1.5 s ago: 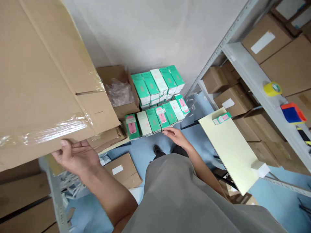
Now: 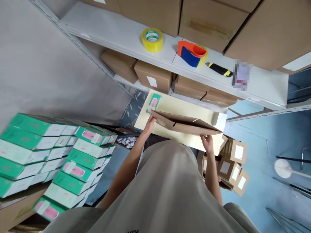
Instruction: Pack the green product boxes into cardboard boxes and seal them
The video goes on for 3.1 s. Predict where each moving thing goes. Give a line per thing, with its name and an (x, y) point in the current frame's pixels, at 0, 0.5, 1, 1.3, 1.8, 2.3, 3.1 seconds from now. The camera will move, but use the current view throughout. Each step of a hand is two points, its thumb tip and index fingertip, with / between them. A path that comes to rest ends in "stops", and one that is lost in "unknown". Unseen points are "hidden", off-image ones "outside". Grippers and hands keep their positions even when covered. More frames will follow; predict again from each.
left hand: (157, 119)/(159, 113) (158, 116)/(159, 116) (164, 125)/(161, 118) (163, 127)/(164, 119) (169, 131)/(169, 124) (173, 126)/(161, 106) (166, 121)/(168, 119)
right hand: (201, 134)/(203, 133) (204, 132)/(201, 134) (204, 128)/(204, 132) (207, 133)/(208, 139) (198, 131)/(197, 127) (192, 126)/(207, 117) (195, 127)/(198, 124)

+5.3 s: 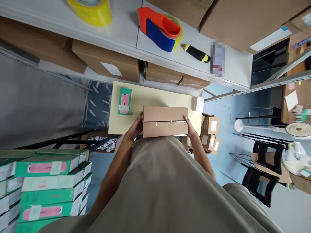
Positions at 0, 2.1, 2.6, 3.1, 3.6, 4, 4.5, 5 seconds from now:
brown cardboard box: (165, 121) (164, 108) (165, 107) (163, 102) (163, 114) (160, 112) (161, 119) (162, 115)
left hand: (142, 112)/(149, 111) (149, 105)/(144, 103) unknown
right hand: (185, 115)/(177, 116) (190, 105)/(185, 102) (183, 105)/(183, 102) (181, 98)/(181, 97) (179, 112)/(180, 109) (176, 107)/(175, 109) (175, 117)/(179, 110) (175, 113)/(180, 108)

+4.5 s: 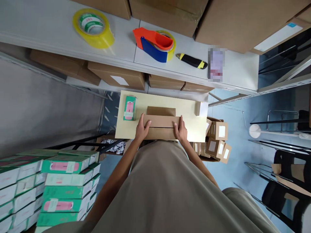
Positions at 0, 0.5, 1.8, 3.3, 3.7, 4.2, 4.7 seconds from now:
brown cardboard box: (161, 126) (162, 121) (166, 117) stops
orange and blue tape dispenser: (155, 45) (155, 45) (151, 69) (163, 133) (164, 131) (162, 133) (172, 140)
left hand: (151, 120)/(144, 112) (152, 117)/(147, 109) (137, 100)/(139, 91) (158, 124)/(158, 120) (155, 122)/(154, 121) (152, 123)/(151, 124) (136, 126)/(135, 126)
right hand: (175, 123)/(180, 115) (176, 119)/(182, 114) (150, 81)/(156, 75) (165, 143)/(168, 135) (164, 140)/(169, 133) (162, 139)/(169, 135) (171, 145)/(182, 143)

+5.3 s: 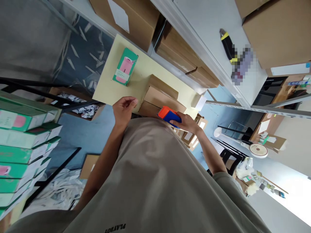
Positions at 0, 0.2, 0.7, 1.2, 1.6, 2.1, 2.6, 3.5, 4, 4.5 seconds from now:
brown cardboard box: (160, 100) (160, 100) (160, 100) (160, 100) (159, 96) (157, 100) (154, 100) (153, 98) (153, 99) (156, 98)
orange and blue tape dispenser: (170, 116) (170, 113) (171, 108) (171, 107) (169, 106) (169, 105) (188, 117) (184, 115) (182, 114) (184, 117)
left hand: (137, 99)/(134, 100) (138, 97)/(135, 97) (143, 87)/(140, 89) (145, 88)/(143, 90) (153, 95)/(148, 88) (160, 94)/(156, 83) (162, 94)/(156, 82) (158, 92)/(151, 80) (155, 94)/(145, 82) (158, 97)/(149, 85)
right hand: (170, 120)/(175, 120) (169, 117)/(174, 117) (170, 110)/(175, 111) (169, 108)/(175, 110) (168, 108)/(176, 111) (168, 108)/(173, 110) (191, 117)/(195, 119) (182, 116)/(182, 115) (183, 116)/(184, 115) unknown

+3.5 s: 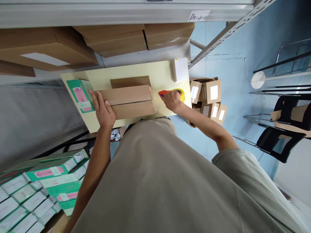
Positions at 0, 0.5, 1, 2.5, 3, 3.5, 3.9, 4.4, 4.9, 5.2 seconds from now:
brown cardboard box: (129, 102) (128, 104) (127, 101) (117, 101) (122, 102) (122, 100) (118, 97) (114, 100) (107, 126) (47, 208)
left hand: (108, 100)/(97, 91) (109, 103)/(96, 97) (116, 103)/(105, 96) (79, 96)/(93, 103) (94, 106)/(99, 104) (105, 107)/(93, 93) (82, 109)/(81, 107) (87, 117)/(81, 113) (79, 145)/(88, 143) outside/(54, 217)

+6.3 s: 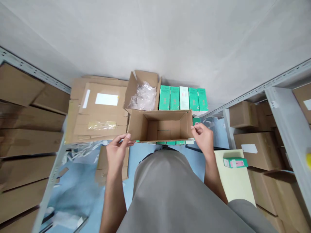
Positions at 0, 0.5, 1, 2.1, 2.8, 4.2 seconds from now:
brown cardboard box: (160, 126) (161, 123) (161, 125) (162, 113) stops
clear bubble wrap piece: hidden hidden (144, 97) (174, 106) (168, 110) (167, 124)
clear bubble wrap piece: hidden hidden hidden hidden (148, 89) (131, 95)
left hand: (130, 134)/(128, 136) (126, 121)/(125, 122) (145, 107)/(142, 100) (151, 112)/(148, 111) (162, 122)/(159, 114) (131, 110)/(126, 106)
right hand: (192, 127)/(192, 131) (189, 125)/(191, 130) (191, 123)/(192, 132) (181, 110)/(182, 108) (175, 119)/(177, 124) (172, 124)/(174, 115)

